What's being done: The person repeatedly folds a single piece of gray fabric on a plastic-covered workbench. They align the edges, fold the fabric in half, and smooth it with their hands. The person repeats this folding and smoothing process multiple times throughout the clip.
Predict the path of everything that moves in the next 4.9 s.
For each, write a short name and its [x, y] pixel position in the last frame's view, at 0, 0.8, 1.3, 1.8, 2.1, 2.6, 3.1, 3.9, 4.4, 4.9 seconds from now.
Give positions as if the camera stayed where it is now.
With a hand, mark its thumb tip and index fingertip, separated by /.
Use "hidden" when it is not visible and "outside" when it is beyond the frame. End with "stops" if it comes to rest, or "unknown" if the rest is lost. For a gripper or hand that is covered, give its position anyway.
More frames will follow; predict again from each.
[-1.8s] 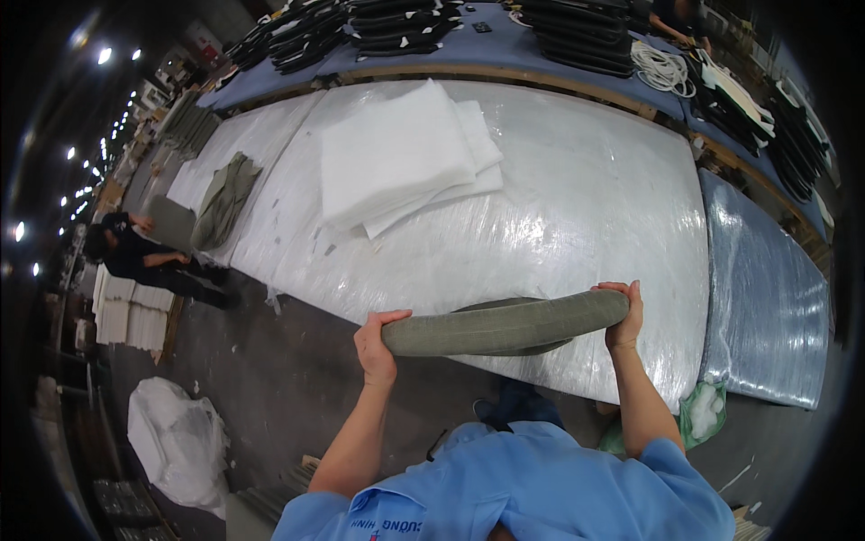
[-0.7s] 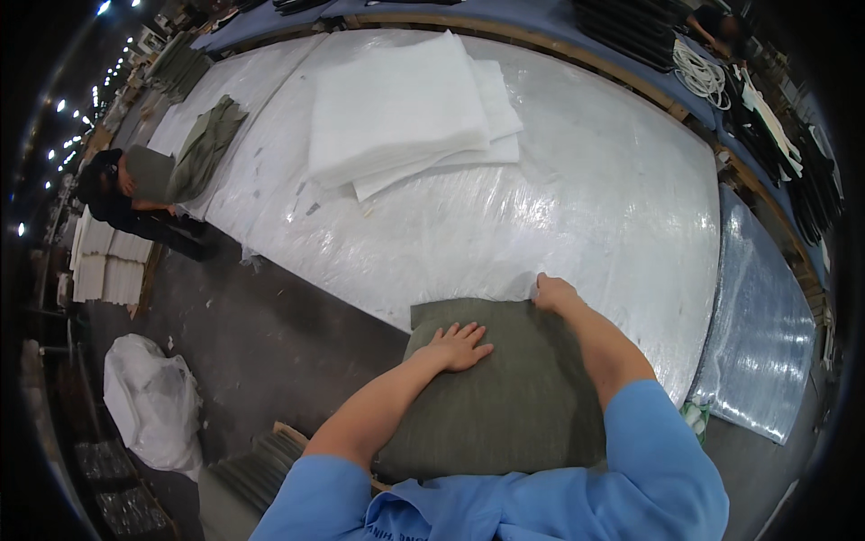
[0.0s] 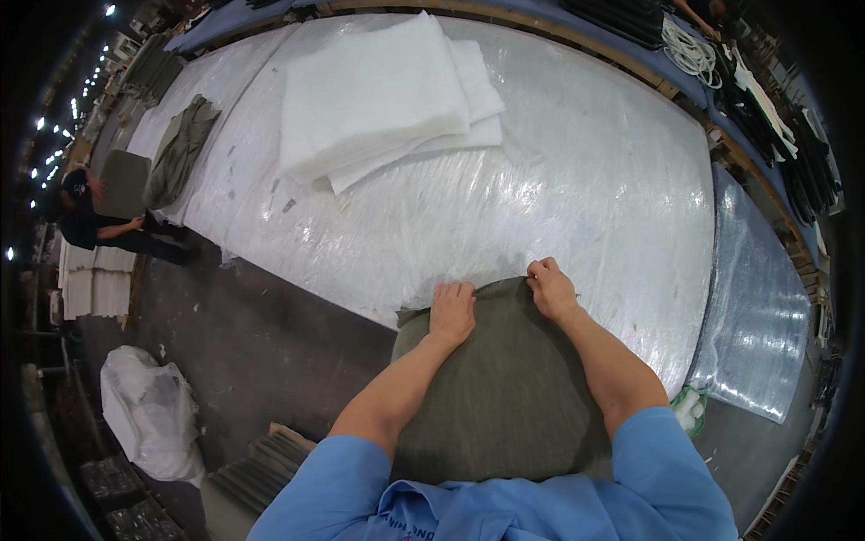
gray-green fabric-covered cushion: [497, 381] [497, 379] [488, 380] [492, 379] [493, 376] [491, 375] [497, 373] [501, 364] [504, 356] [503, 326]
left hand: [473, 299]/[471, 291] [475, 285]/[465, 288] [464, 307]/[441, 298] [425, 294]/[416, 305] [426, 291]/[418, 304] [424, 287]/[415, 299] [425, 291]/[416, 288] [381, 344]/[397, 335] [343, 399]/[376, 379] [329, 333]/[369, 312]
right hand: [528, 278]/[531, 273] [513, 270]/[518, 273] [513, 281]/[517, 278] [535, 271]/[539, 272] [533, 268]/[535, 269] [535, 264]/[536, 264] [536, 269]/[537, 263] [591, 284]/[565, 308] [677, 310]/[629, 316] [672, 258]/[625, 261]

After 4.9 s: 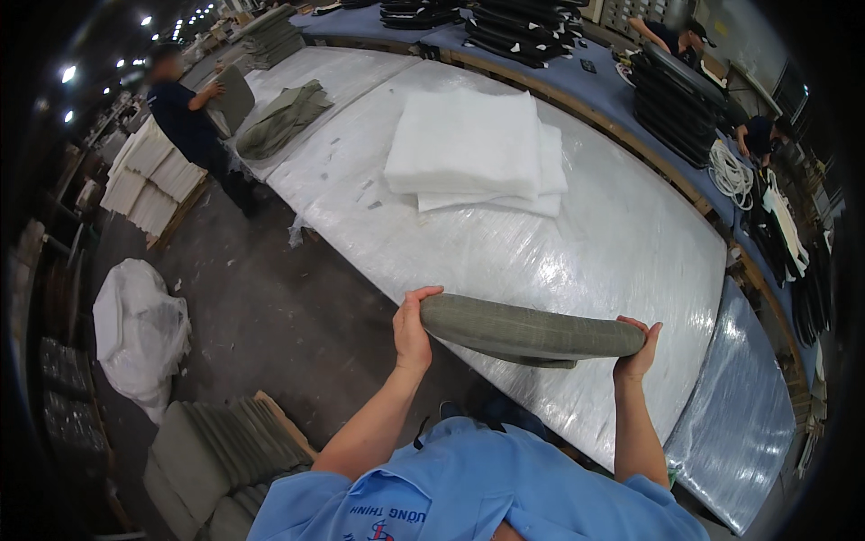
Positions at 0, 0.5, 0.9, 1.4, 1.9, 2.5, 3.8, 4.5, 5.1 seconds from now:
gray-green fabric-covered cushion: [530, 333] [525, 338] [551, 375] [562, 383] [561, 401] [582, 389] [573, 378] [580, 379] [577, 387]
left hand: [406, 292]/[439, 290] [403, 306]/[437, 306] [457, 367]/[482, 359] [481, 392]/[500, 382] [539, 400]/[548, 382] [508, 421]/[494, 401] [496, 404]/[505, 401] [505, 408]/[513, 402] [492, 416]/[513, 412]
right hand: [663, 323]/[627, 319] [650, 334]/[618, 327] [689, 344]/[659, 341] [658, 306]/[648, 329] [571, 345]/[556, 332] [515, 388]/[515, 385] [494, 388]/[503, 382] [496, 402]/[505, 390] [485, 402]/[492, 398]

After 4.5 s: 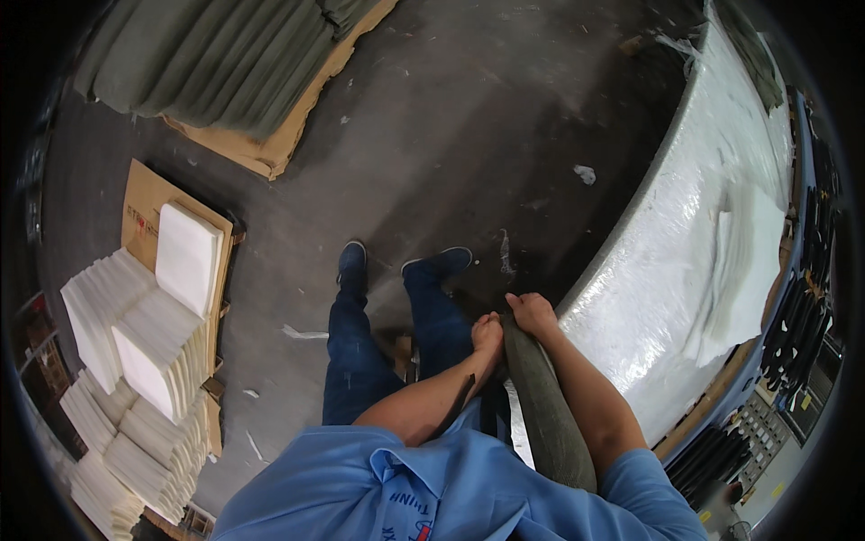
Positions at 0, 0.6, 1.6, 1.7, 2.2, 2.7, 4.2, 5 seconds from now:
gray-green fabric-covered cushion: [545, 403] [538, 404] [647, 461] [645, 460] [630, 489] [604, 519] [579, 527] [575, 522]
left hand: [491, 305]/[496, 312] [481, 291]/[483, 314] [684, 471]/[730, 422] [675, 484]/[719, 438] [641, 513]/[670, 495] [595, 522]/[619, 525] [562, 528]/[587, 515] [563, 529]/[591, 506]
right hand: [506, 298]/[517, 304] [511, 286]/[513, 292] [737, 468]/[715, 467] [716, 488]/[696, 482] [659, 529]/[643, 522] outside/[596, 534] [587, 540]/[584, 527] [599, 520]/[593, 513]

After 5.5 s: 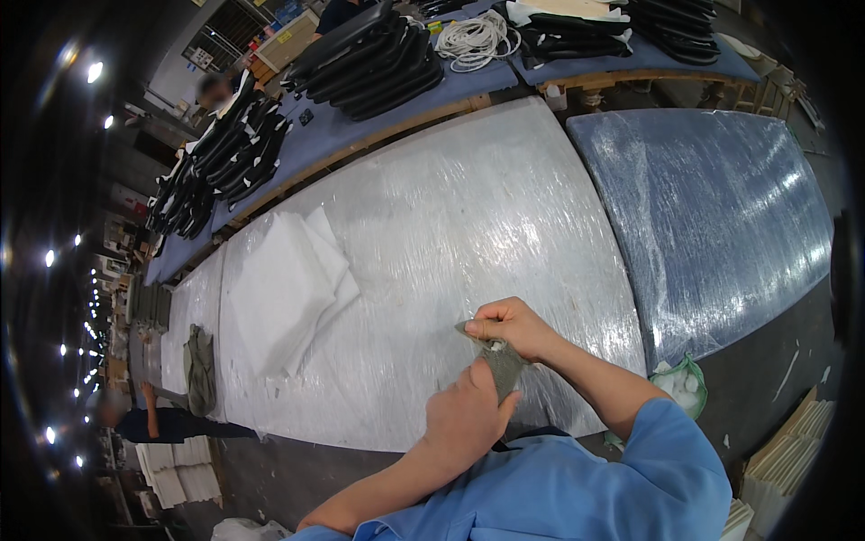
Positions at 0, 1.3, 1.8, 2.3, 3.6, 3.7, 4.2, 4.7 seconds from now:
gray-green fabric-covered cushion: [500, 381] [467, 375] [460, 378] [486, 376] [506, 356] [510, 351] [521, 353] [484, 387]
left hand: [514, 400]/[477, 369] [460, 292]/[464, 294] [449, 279]/[456, 285] [481, 269]/[486, 279] [467, 429]/[441, 391] [464, 430]/[440, 393] [387, 399]/[408, 389] [358, 417]/[371, 414]
right hand: [467, 326]/[472, 339] [490, 275]/[510, 302] [461, 263]/[482, 283] [494, 263]/[507, 279] [556, 353]/[521, 307] [575, 306]/[538, 280] [623, 249]/[605, 257] [601, 316]/[571, 320]

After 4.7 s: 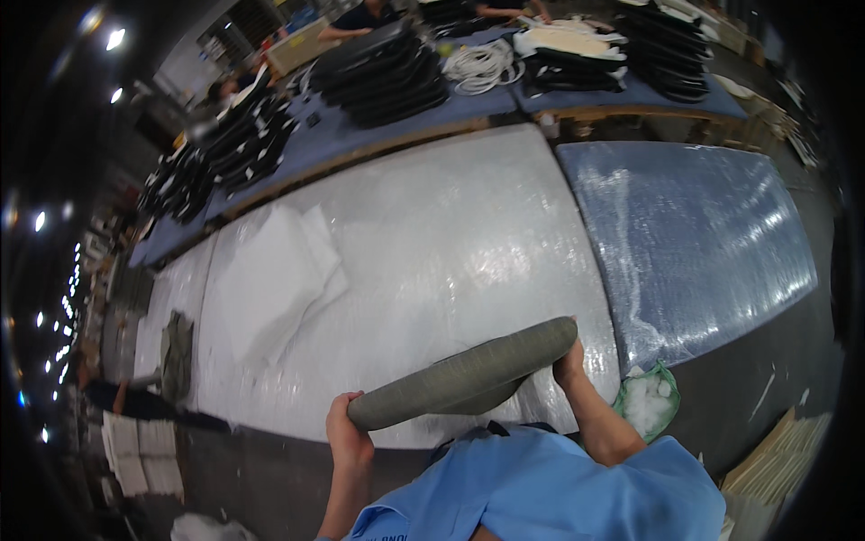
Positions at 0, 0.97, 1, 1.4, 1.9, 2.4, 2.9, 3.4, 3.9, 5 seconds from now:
gray-green fabric-covered cushion: [466, 375] [481, 409] [483, 409] [501, 415] [501, 418] [501, 423] [500, 424] [505, 425] [501, 423] [488, 408]
left hand: [342, 396]/[355, 395] [391, 430]/[415, 431] [395, 429]/[418, 430] [441, 401]/[443, 393] [451, 386]/[440, 365] [452, 374]/[449, 370] [451, 371]/[449, 371] [449, 366]/[446, 368] [445, 369]/[441, 374] [407, 408]/[414, 409]
right hand: [577, 316]/[548, 321] [577, 319]/[555, 349] [573, 320]/[554, 350] [510, 348]/[508, 333] [503, 337]/[497, 332] [486, 348]/[494, 354] [481, 337]/[491, 344] [499, 341]/[501, 338] [498, 340]/[504, 338] [497, 347]/[495, 345]

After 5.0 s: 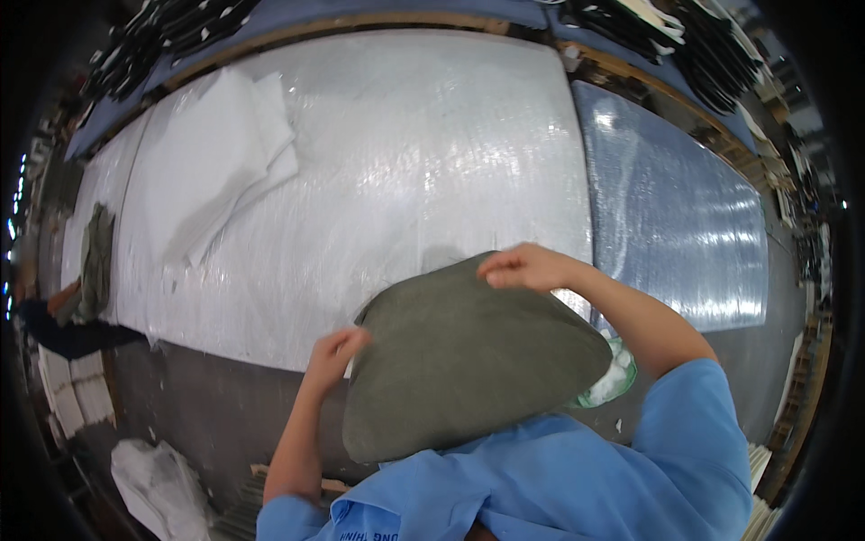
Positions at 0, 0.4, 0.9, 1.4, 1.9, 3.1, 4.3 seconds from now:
gray-green fabric-covered cushion: [466, 354] [463, 339] [439, 294] [435, 312] [456, 304] [293, 379] [287, 382]
left hand: [360, 340]/[366, 340] [301, 390]/[337, 386] [272, 311]/[301, 310] [278, 325]/[324, 313] [303, 343]/[340, 329] [256, 414]/[237, 336] [243, 421]/[206, 349]
right hand: [490, 282]/[482, 276] [580, 252]/[537, 282] [562, 233]/[535, 241] [559, 227]/[552, 230] [609, 217]/[583, 237] [242, 350]/[213, 302] [256, 374]/[227, 334]

